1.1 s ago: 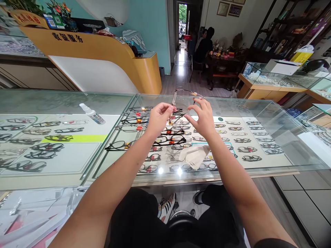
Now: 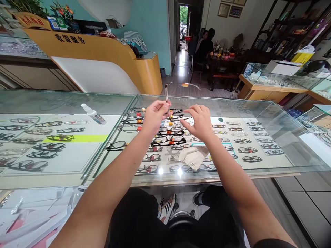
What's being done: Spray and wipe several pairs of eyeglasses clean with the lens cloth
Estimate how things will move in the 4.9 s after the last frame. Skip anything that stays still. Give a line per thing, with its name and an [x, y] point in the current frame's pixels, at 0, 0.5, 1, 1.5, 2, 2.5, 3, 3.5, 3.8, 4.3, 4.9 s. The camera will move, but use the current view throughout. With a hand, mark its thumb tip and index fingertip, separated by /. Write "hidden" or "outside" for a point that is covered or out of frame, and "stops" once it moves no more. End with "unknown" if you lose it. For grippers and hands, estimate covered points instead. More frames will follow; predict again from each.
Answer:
round dark-framed eyeglasses: [168, 102] [183, 109] [195, 105] [195, 104] [196, 101] [194, 102] [193, 103] [191, 106] [187, 109] [180, 113] [180, 113]
small white spray bottle: [94, 115] [94, 115] [105, 108] [114, 102] [123, 96] [165, 109] [164, 113] [164, 111] [163, 112] stops
left hand: [171, 104]/[168, 107] [177, 109]/[176, 107] [84, 98]/[72, 99] [91, 100]/[91, 102] [129, 96]/[120, 91] [165, 102]/[164, 103] [167, 109]/[165, 104] [172, 109]/[168, 105] [171, 114]/[168, 111] [163, 102]/[167, 115] [167, 105]/[169, 117]
right hand: [180, 120]/[183, 114] [179, 119]/[178, 111] [188, 112]/[187, 106] [189, 113]/[188, 105] [190, 109]/[188, 104] [188, 111]/[186, 104] [187, 112]/[185, 106] [187, 111]/[183, 107] [185, 115]/[179, 112] [180, 122]/[172, 119] [181, 122]/[172, 119]

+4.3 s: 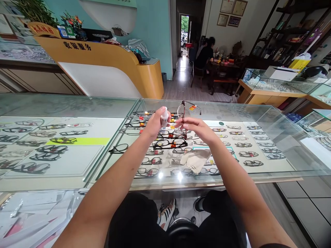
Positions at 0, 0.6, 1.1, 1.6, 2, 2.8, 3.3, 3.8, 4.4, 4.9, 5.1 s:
round dark-framed eyeglasses: [183, 117] [183, 117] [191, 111] [193, 110] [197, 108] [201, 108] [205, 104] [206, 104] [207, 104] [197, 109] [187, 115]
small white spray bottle: [164, 118] [167, 118] [173, 124] [123, 99] [96, 98] [96, 111] [103, 119] stops
beige lens cloth: [195, 160] [195, 160] [195, 160] [195, 160] [195, 160] [195, 160] [195, 160] [199, 159] [184, 131] [175, 120] [173, 115]
left hand: [166, 106]/[169, 119] [170, 109]/[171, 120] [177, 116]/[174, 126] [131, 99]/[127, 97] [109, 105]/[103, 99] [112, 123]/[96, 111] [155, 110]/[152, 108] [197, 154]/[194, 153] [187, 126]/[186, 122] [176, 116]/[172, 114] [176, 116]/[173, 111]
right hand: [182, 126]/[175, 123] [183, 125]/[175, 122] [190, 115]/[183, 111] [192, 114]/[186, 110] [198, 110]/[191, 107] [201, 109]/[195, 105] [205, 106]/[200, 102] [205, 106]/[199, 102] [206, 106]/[200, 102] [197, 114]/[190, 112] [187, 122]/[180, 120]

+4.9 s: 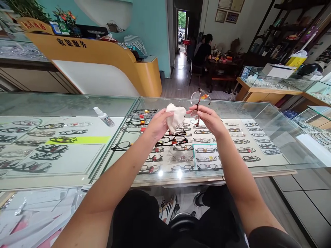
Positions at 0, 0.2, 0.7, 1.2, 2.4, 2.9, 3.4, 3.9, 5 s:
round dark-framed eyeglasses: [197, 107] [187, 113] [181, 116] [180, 118] stops
left hand: [176, 114]/[172, 111] [176, 114]/[173, 109] [172, 109]/[166, 110] [173, 109]/[173, 117] [180, 116]/[178, 119] [178, 115]/[177, 114] [178, 115]/[173, 108] [178, 114]/[172, 123] [178, 116]/[178, 122]
right hand: [196, 112]/[189, 110] [188, 119]/[181, 117] [181, 123]/[175, 122] [179, 124]/[173, 124] [179, 127]/[174, 129] [179, 126]/[173, 127] [178, 126]/[174, 131] stops

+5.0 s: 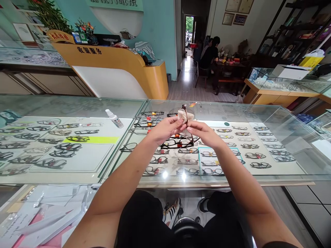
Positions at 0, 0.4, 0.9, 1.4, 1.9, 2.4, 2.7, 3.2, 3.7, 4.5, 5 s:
round dark-framed eyeglasses: [186, 121] [186, 121] [186, 122] [186, 121] [186, 122] [183, 124] [187, 122] [187, 123] [185, 123] [188, 120] [177, 135]
beige lens cloth: [185, 117] [182, 116] [185, 117] [184, 116] [183, 117] [180, 119] [185, 117] [184, 117] [183, 118] [173, 127] [158, 141]
left hand: [185, 119]/[185, 125] [184, 114]/[186, 120] [186, 120]/[184, 122] [188, 120]/[184, 117] [188, 120]/[184, 117] [181, 112]/[179, 118] [187, 120]/[185, 114] [183, 115]/[183, 116] [180, 111]/[182, 117] [176, 113]/[176, 119] [168, 130]/[159, 132]
right hand: [186, 128]/[181, 133] [186, 128]/[180, 131] [187, 126]/[181, 131] [187, 126]/[181, 131] [186, 126]/[180, 131] [183, 127]/[180, 136] [188, 122]/[182, 132] [188, 122]/[182, 131] [185, 124]/[180, 132] [189, 125]/[186, 125] [179, 143]/[176, 145]

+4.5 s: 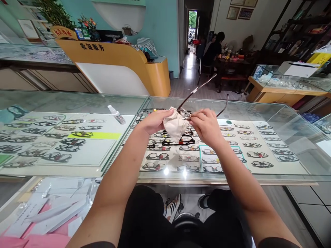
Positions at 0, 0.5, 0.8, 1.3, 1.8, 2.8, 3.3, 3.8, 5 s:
round dark-framed eyeglasses: [190, 117] [179, 132] [178, 132] [179, 130] [181, 128] [185, 123] [194, 115] [189, 117] [193, 115]
beige lens cloth: [175, 124] [160, 137] [159, 138] [164, 138] [166, 137] [176, 132] [193, 127] [193, 130] [195, 129]
left hand: [178, 109]/[178, 116] [170, 126]/[161, 129] [171, 131]/[162, 133] [177, 123]/[169, 132] [178, 129]/[172, 134] [183, 125]/[185, 122] [193, 120]/[193, 114] [193, 121]/[191, 120] [195, 125]/[191, 130]
right hand: [191, 122]/[188, 122] [180, 140]/[178, 141] [180, 140]/[178, 141] [180, 139]/[177, 139] [185, 134]/[180, 134] [190, 129]/[182, 117] [195, 114]/[191, 116] [192, 116]/[187, 116] [195, 115]/[191, 115]

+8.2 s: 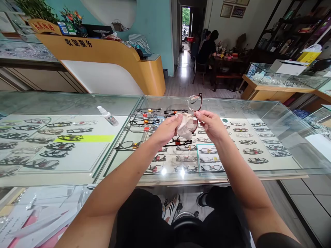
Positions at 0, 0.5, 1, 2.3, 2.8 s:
round dark-framed eyeglasses: [194, 113] [191, 114] [189, 114] [186, 113] [190, 114]
left hand: [184, 113]/[190, 119] [191, 121]/[194, 127] [197, 125]/[193, 124] [193, 122]/[189, 123] [189, 116]/[188, 125]
right hand: [194, 113]/[196, 117] [192, 113]/[192, 117] [191, 113]/[189, 118] [189, 115]/[187, 116] [191, 114]/[190, 117]

